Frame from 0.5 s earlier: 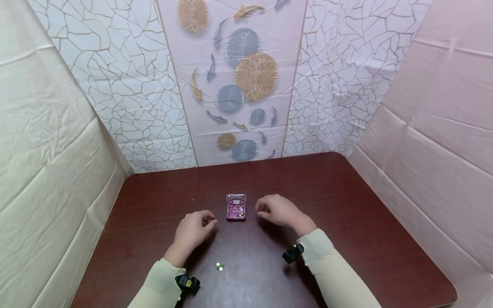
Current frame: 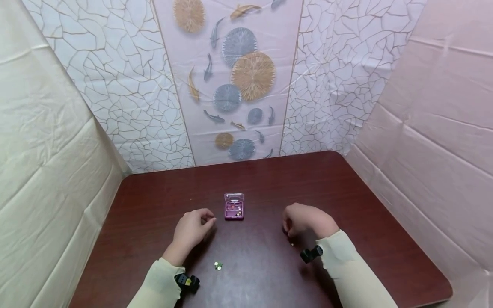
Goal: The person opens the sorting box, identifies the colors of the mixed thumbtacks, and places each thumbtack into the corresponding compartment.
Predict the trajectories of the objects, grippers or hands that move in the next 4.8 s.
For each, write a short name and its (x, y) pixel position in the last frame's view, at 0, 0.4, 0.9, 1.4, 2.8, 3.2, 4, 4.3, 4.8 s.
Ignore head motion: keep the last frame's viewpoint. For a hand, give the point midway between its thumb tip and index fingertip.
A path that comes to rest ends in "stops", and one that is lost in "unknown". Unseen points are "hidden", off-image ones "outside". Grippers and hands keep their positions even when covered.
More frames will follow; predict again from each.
left hand: (220, 218) (222, 219) (220, 219) (220, 219) (222, 222) (229, 253) (224, 257) (222, 256) (223, 235)
right hand: (295, 232) (301, 239) (286, 221) (261, 212) (255, 205) (263, 205) (258, 207) stops

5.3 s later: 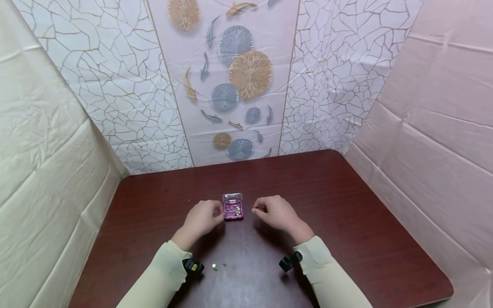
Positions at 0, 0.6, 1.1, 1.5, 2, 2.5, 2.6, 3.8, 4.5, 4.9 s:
left hand: (227, 215) (231, 214) (232, 217) (229, 246) (220, 267) (220, 260) (220, 258) (230, 215) (231, 215) (230, 235)

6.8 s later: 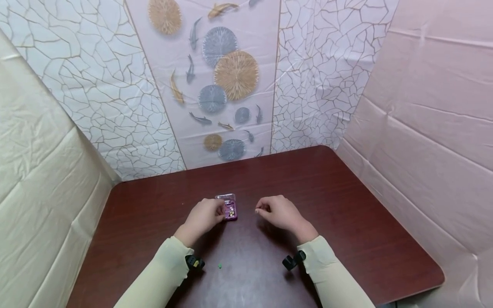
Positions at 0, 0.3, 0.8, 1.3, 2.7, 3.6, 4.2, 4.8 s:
left hand: (229, 214) (230, 211) (231, 212) (227, 252) (228, 226) (229, 211) (229, 212) (220, 202)

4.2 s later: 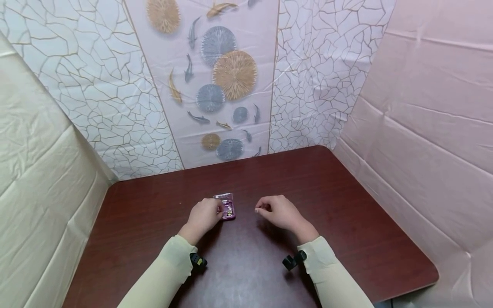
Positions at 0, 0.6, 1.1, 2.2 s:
left hand: (227, 212) (218, 201) (220, 194) (224, 211)
right hand: (261, 210) (257, 212) (244, 216) (239, 215)

